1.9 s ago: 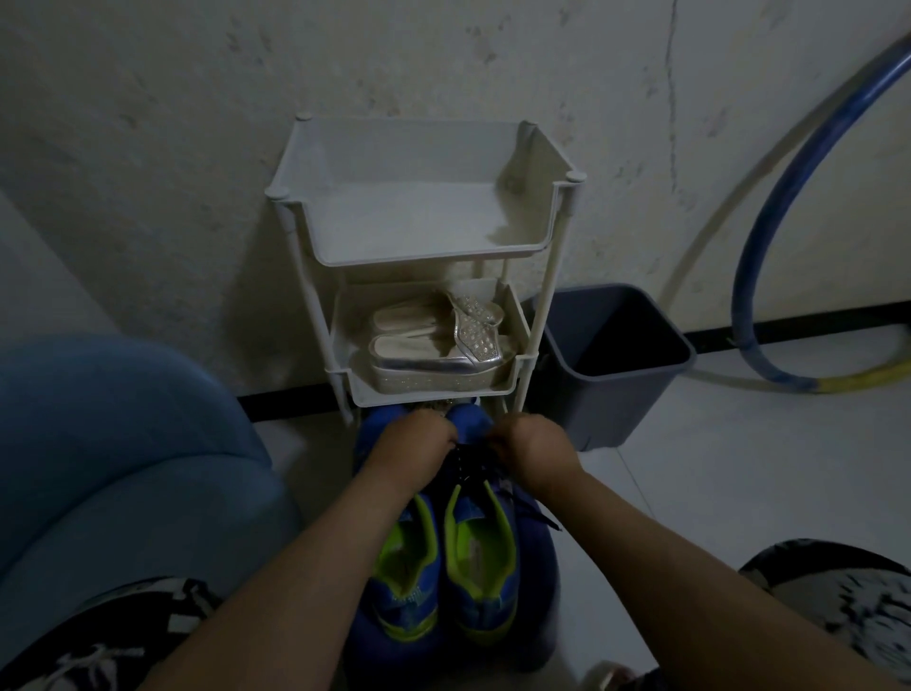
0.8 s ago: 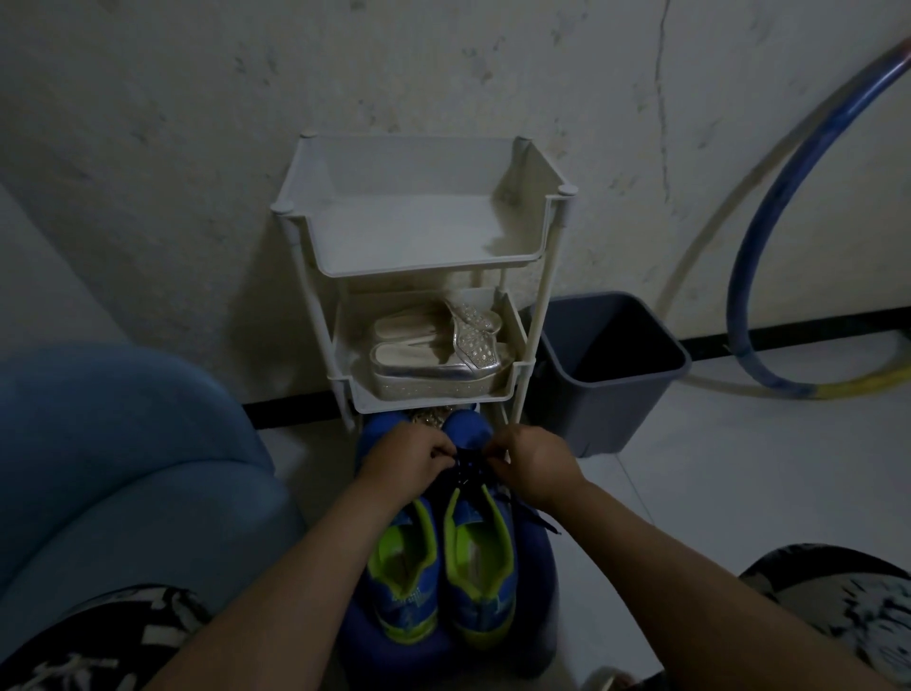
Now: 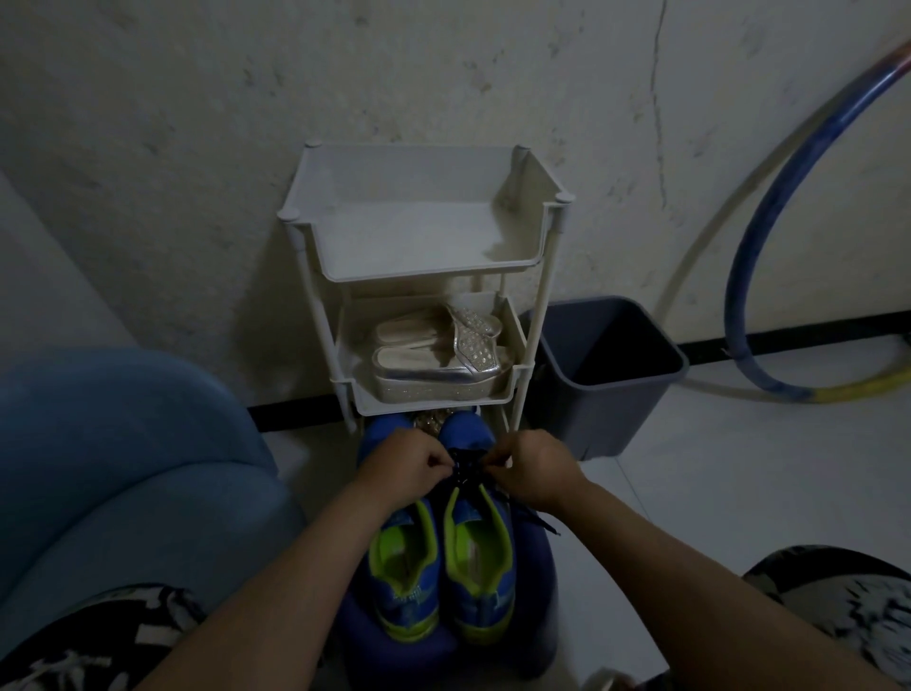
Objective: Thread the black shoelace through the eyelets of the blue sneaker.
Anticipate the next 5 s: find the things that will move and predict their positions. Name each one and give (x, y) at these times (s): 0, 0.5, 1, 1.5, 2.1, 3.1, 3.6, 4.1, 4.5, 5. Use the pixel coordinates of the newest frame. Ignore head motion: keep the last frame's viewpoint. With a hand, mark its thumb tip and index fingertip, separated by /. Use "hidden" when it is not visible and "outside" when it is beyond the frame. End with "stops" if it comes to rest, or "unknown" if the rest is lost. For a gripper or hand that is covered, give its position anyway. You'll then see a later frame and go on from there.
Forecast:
left hand: (450, 466)/(452, 461) (455, 463)/(450, 467) (452, 468)/(457, 462) (451, 463)/(448, 467) (455, 472)/(460, 469) (444, 496)/(434, 472) (454, 492)/(455, 466) (472, 475)/(457, 470) (457, 463)/(448, 480) (466, 506)/(457, 458)
right hand: (486, 464)/(482, 464) (484, 466)/(490, 466) (493, 468)/(488, 466) (488, 465)/(495, 470) (490, 472)/(481, 470) (509, 494)/(520, 454) (491, 507)/(496, 492) (487, 474)/(500, 465) (491, 463)/(498, 457) (495, 490)/(500, 458)

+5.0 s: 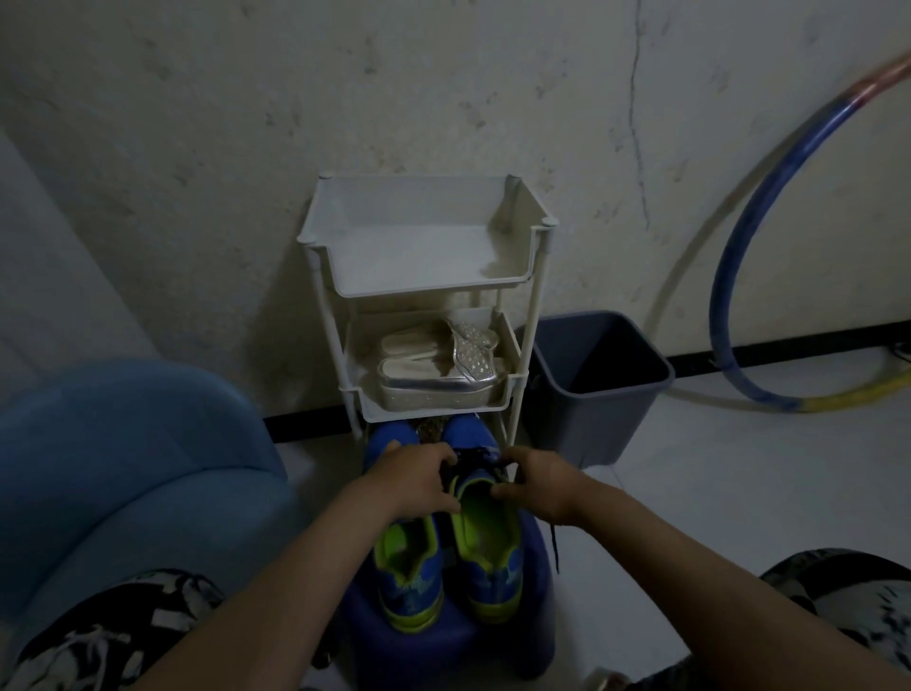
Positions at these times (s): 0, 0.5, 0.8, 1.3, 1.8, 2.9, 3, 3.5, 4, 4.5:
black shoelace: (477, 462) (480, 462) (483, 464) (488, 428) (475, 431) (490, 450) (492, 451) (475, 453) (476, 466) (476, 461)
left hand: (464, 501)/(456, 459) (410, 434)/(404, 442) (391, 455)/(374, 448) (453, 406)/(455, 400) (462, 409)/(481, 387) (477, 449)/(478, 435) (492, 462)/(486, 432) (441, 420)/(448, 429) (438, 478)/(435, 481) (443, 455)/(451, 467)
right hand: (491, 488)/(496, 459) (549, 436)/(543, 438) (559, 436)/(556, 434) (492, 416)/(498, 400) (462, 439)/(460, 446) (486, 428)/(489, 440) (487, 432)/(485, 441) (516, 430)/(520, 441) (524, 469)/(531, 464) (506, 451)/(508, 460)

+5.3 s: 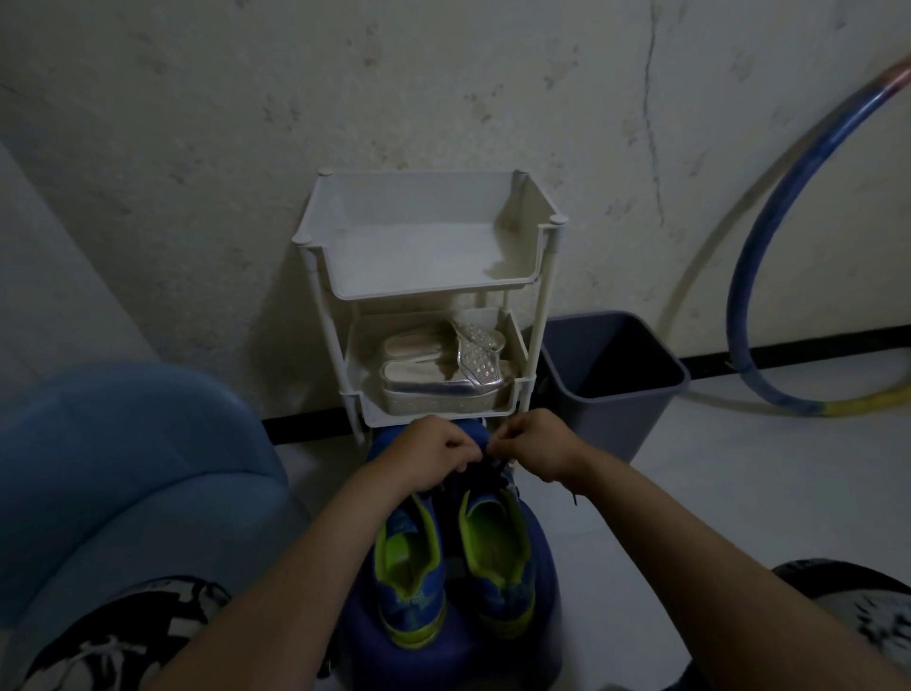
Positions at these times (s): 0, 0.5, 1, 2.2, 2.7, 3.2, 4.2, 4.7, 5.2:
blue and green sneaker: (494, 534) (495, 534) (494, 533) (494, 533) (494, 532) (502, 537) (498, 563) stops
blue and green sneaker: (407, 543) (407, 543) (407, 543) (407, 543) (407, 543) (407, 543) (349, 586) (318, 657) (311, 652)
black shoelace: (485, 464) (501, 470) (499, 465) (484, 476) (487, 480) stops
black shoelace: (401, 478) (401, 478) (401, 478) hidden hidden hidden (351, 522) (327, 575) (316, 564)
left hand: (481, 449)/(481, 462) (498, 456)/(485, 476) (495, 461)/(492, 479) (466, 467)/(460, 478) (454, 470)/(444, 478) (472, 486)/(474, 491) (392, 548)/(392, 525) (374, 584)/(370, 552) (361, 537)/(359, 555)
right hand: (493, 449)/(491, 454) (502, 466)/(517, 468) (511, 467)/(518, 465) (497, 478)/(499, 474) (514, 490)/(520, 482) (501, 508)/(489, 468) (411, 533)/(415, 488) (401, 569)/(418, 526) (395, 531)/(429, 523)

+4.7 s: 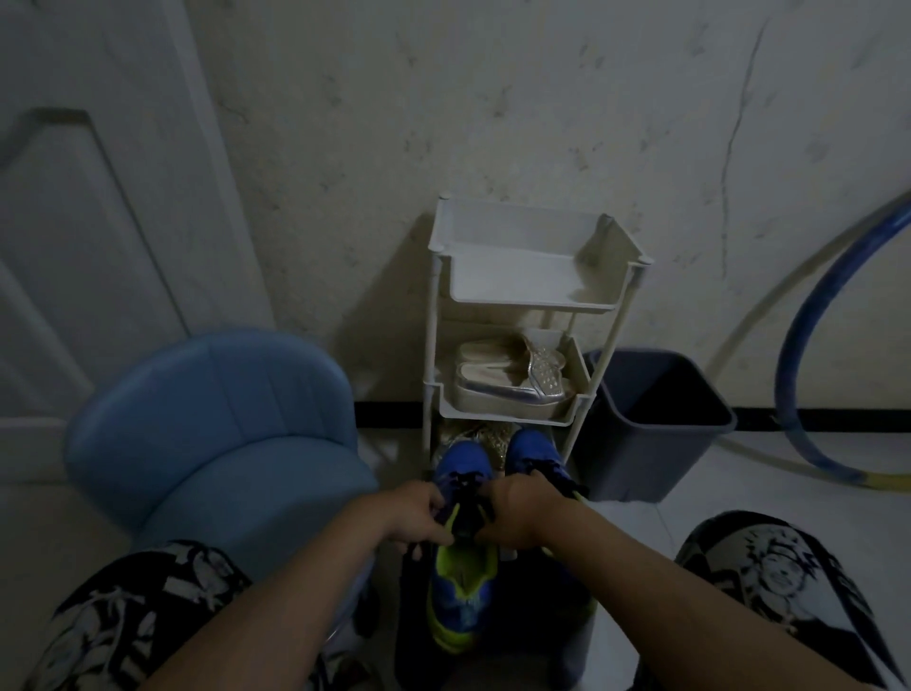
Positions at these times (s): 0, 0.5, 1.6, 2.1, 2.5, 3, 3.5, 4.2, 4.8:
left hand: (449, 541)/(442, 517) (439, 502)/(437, 516) (448, 485)/(449, 490) (443, 493)/(453, 498) (451, 488)/(450, 487) (441, 493)/(440, 494) (445, 480)/(453, 483) (447, 484)/(454, 485) (431, 477)/(434, 486)
right hand: (474, 533)/(486, 503) (471, 501)/(497, 501) (480, 488)/(490, 483) (484, 485)/(473, 487) (475, 480)/(484, 482) (481, 477)/(492, 480) (475, 475)/(474, 476) (472, 478)/(469, 476) (475, 470)/(480, 469)

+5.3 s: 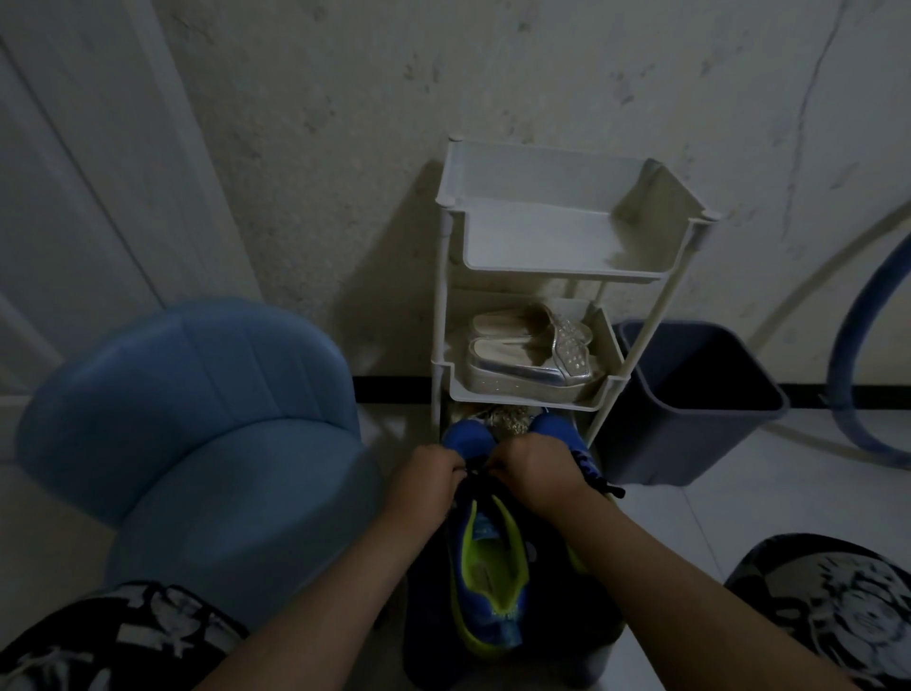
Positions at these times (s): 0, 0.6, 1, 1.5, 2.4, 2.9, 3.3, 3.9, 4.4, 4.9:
right hand: (488, 460)/(489, 463) (493, 453)/(498, 458) (487, 448)/(489, 450) (490, 446)/(492, 446) (487, 457)/(483, 459) (494, 463)/(495, 459) (489, 464)/(493, 470) (496, 473)/(487, 467) (495, 466)/(510, 473) (497, 459)/(504, 452)

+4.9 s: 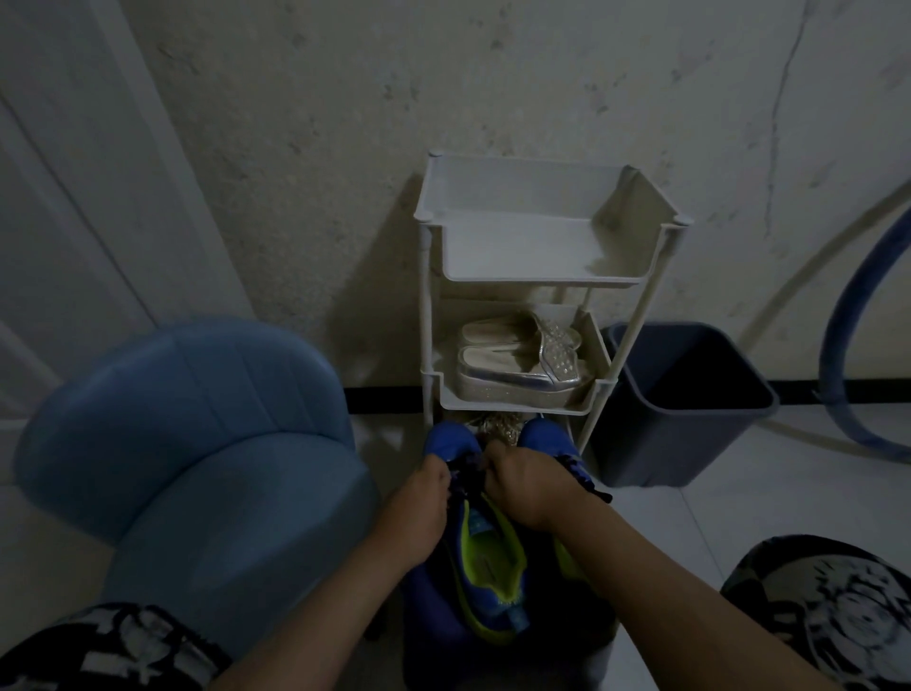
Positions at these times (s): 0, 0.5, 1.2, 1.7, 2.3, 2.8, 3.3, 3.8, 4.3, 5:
black shoelace: (467, 474) (470, 478) (470, 474) (465, 481) (464, 484) (463, 488) (471, 482) (474, 484) (481, 482) (489, 484)
left hand: (442, 484)/(445, 490) (457, 498)/(464, 486) (444, 484)/(449, 480) (424, 515)/(430, 517) (483, 536)/(463, 493) (463, 527)/(458, 479) (459, 506)/(460, 482) (456, 522)/(466, 492) (462, 501)/(460, 502) (456, 488)/(431, 506)
right hand: (485, 466)/(493, 459) (486, 477)/(491, 478) (499, 463)/(493, 456) (530, 475)/(520, 467) (479, 514)/(482, 482) (497, 534)/(489, 499) (477, 499)/(477, 471) (492, 478)/(495, 470) (487, 510)/(495, 481) (527, 496)/(507, 471)

